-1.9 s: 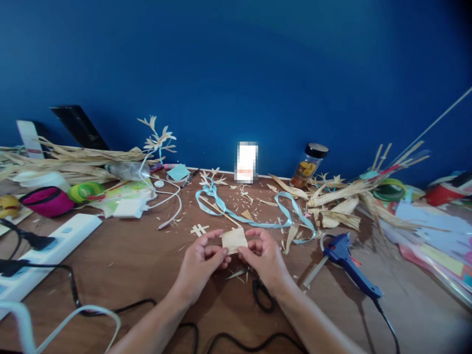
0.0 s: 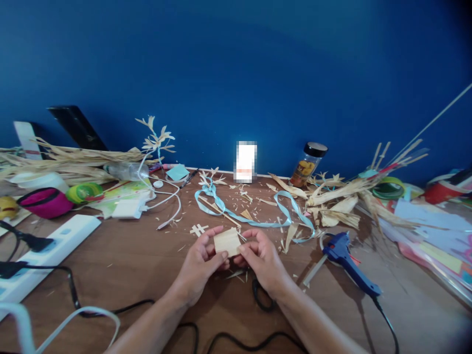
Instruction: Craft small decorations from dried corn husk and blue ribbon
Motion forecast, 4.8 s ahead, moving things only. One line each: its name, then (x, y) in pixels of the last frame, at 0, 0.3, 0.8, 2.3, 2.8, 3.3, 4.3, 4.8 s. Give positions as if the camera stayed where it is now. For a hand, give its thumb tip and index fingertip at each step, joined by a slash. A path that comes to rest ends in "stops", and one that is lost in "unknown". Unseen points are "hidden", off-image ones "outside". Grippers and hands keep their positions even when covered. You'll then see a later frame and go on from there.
square piece of dried corn husk: (227, 243) (231, 241) (229, 242) (231, 241) (232, 244) (240, 236) (233, 250) (239, 252)
left hand: (230, 251)/(223, 228) (230, 252)/(224, 227) (232, 254)/(225, 229) (229, 252)/(221, 230) (232, 256)/(226, 231) (224, 249)/(219, 227) (239, 253)/(239, 240) (243, 240)/(241, 237)
right hand: (240, 245)/(244, 237) (244, 241)/(247, 235) (245, 244)/(249, 235) (244, 245)/(248, 231) (238, 253)/(244, 235) (248, 238)/(252, 228) (245, 249)/(251, 232) (251, 239)/(251, 228)

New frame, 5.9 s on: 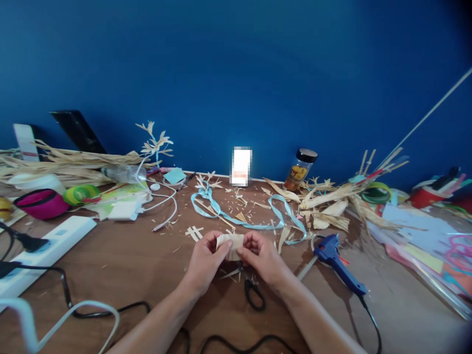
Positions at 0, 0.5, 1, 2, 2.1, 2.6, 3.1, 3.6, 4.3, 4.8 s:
square piece of dried corn husk: (231, 246) (235, 244) (229, 246) (197, 227) (197, 226) (209, 229) (209, 229) (203, 227) (202, 227) (208, 229)
black-handled scissors: (246, 277) (246, 277) (246, 277) (246, 260) (264, 253) (265, 228) (242, 253) (241, 247) (237, 262) (235, 258)
left hand: (233, 242)/(228, 242) (229, 237)/(232, 237) (237, 245)/(235, 243) (208, 225)/(203, 223) (208, 225)/(201, 222) (216, 228)/(211, 229) (216, 229)/(212, 227) (212, 226)/(208, 224) (212, 226)/(207, 223) (215, 228)/(213, 227)
right hand: (237, 250)/(242, 247) (245, 239)/(247, 244) (245, 239)/(247, 244) (260, 271)/(258, 274) (263, 254)/(258, 252) (265, 242)/(257, 231) (243, 264)/(245, 250) (242, 260)/(236, 241) (231, 274)/(233, 263) (231, 270)/(232, 262)

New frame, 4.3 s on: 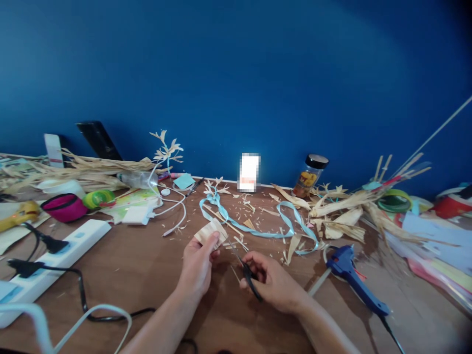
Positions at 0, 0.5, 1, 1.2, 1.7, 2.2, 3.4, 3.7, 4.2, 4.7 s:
square piece of dried corn husk: (211, 234) (217, 236) (217, 236) (217, 236) (216, 236) (217, 236) (217, 236) (202, 229) (219, 237) (241, 259)
black-handled scissors: (246, 272) (244, 267) (244, 266) (244, 266) (244, 267) (244, 267) (245, 267) (250, 265) (250, 282) (246, 290)
left hand: (221, 233)/(216, 230) (224, 236)/(221, 235) (225, 236)/(222, 234) (226, 236)/(222, 234) (226, 236)/(223, 233) (226, 236)/(223, 233) (226, 236)/(224, 235) (213, 228)/(209, 226) (226, 238)/(223, 238) (243, 259)/(243, 256)
right hand: (240, 285)/(243, 273) (240, 280)/(241, 272) (240, 279)/(241, 271) (241, 280)/(242, 272) (240, 278)/(241, 271) (240, 277)/(241, 271) (241, 279)/(241, 272) (251, 282)/(254, 266) (265, 296)/(254, 282) (249, 273)/(249, 275)

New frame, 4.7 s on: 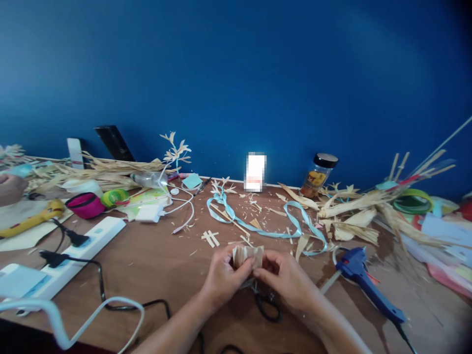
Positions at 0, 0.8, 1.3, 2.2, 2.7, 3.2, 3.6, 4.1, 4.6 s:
square piece of dried corn husk: (247, 257) (218, 230) (226, 234) (253, 324) (254, 314) (222, 233) (220, 230) stops
black-handled scissors: (260, 297) (260, 297) (260, 297) (260, 297) (260, 297) (243, 293) (255, 298) (276, 275) (257, 259)
narrow corn husk strip: hidden (267, 241) (260, 242) (232, 228) (216, 231) hidden hidden hidden hidden
left hand: (250, 257)/(250, 255) (224, 231)/(225, 231) (234, 238)/(231, 234) (253, 323)/(261, 319) (253, 320)/(260, 317) (230, 235)/(228, 231) (228, 233)/(224, 231) stops
right hand: (255, 271)/(255, 273) (265, 248)/(262, 259) (259, 252)/(258, 260) (235, 235)/(234, 242) (223, 230)/(225, 233) (260, 294)/(257, 273) (281, 304)/(265, 296) (298, 288)/(276, 262) (271, 252)/(255, 243)

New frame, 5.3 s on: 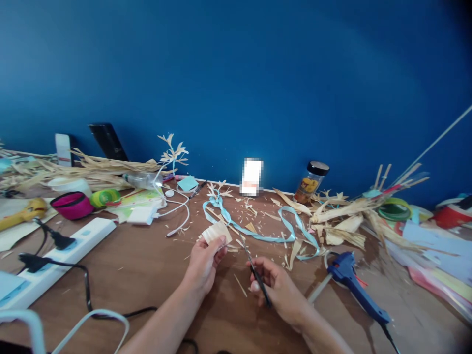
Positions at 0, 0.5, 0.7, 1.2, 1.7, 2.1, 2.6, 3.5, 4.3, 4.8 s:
square piece of dried corn husk: (217, 234) (221, 236) (222, 237) (222, 237) (223, 237) (223, 238) (223, 238) (219, 235) (226, 240) (236, 250)
black-handled scissors: (254, 269) (249, 277) (249, 277) (249, 276) (248, 276) (248, 275) (248, 275) (251, 279) (255, 288) (257, 295)
left hand: (225, 236)/(221, 233) (231, 240)/(226, 234) (233, 241)/(227, 235) (233, 241)/(228, 234) (232, 240)/(227, 235) (233, 241)/(229, 235) (234, 241)/(229, 235) (228, 237)/(224, 232) (236, 244)/(232, 237) (246, 256)/(243, 248)
right hand: (248, 284)/(247, 265) (244, 286)/(240, 272) (245, 286)/(240, 272) (244, 286)/(240, 272) (243, 285)/(240, 274) (243, 283)/(240, 272) (242, 281)/(240, 275) (247, 289)/(250, 275) unknown

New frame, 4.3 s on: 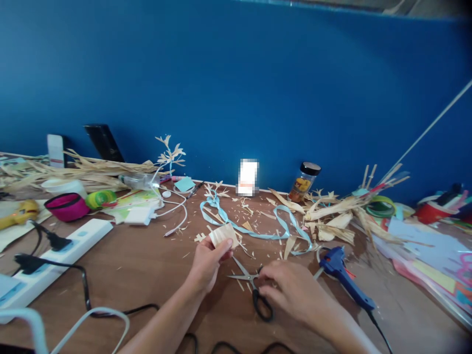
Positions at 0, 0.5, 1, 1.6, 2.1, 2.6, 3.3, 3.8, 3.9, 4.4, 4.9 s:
square piece of dried corn husk: (223, 237) (233, 246) (226, 241) (243, 308) (246, 299) (246, 279) (239, 247) (276, 262) (296, 272) (364, 298) (356, 286)
narrow corn husk strip: hidden hidden (259, 230) (212, 235) stops
left hand: (233, 240)/(229, 235) (243, 251)/(240, 244) (237, 247)/(234, 244) (236, 330)/(250, 318) (247, 311)/(253, 309) (249, 284)/(251, 284) (242, 246)/(243, 249) (235, 242)/(236, 247) (232, 240)/(231, 243) (229, 243)/(226, 251) (237, 248)/(234, 249)

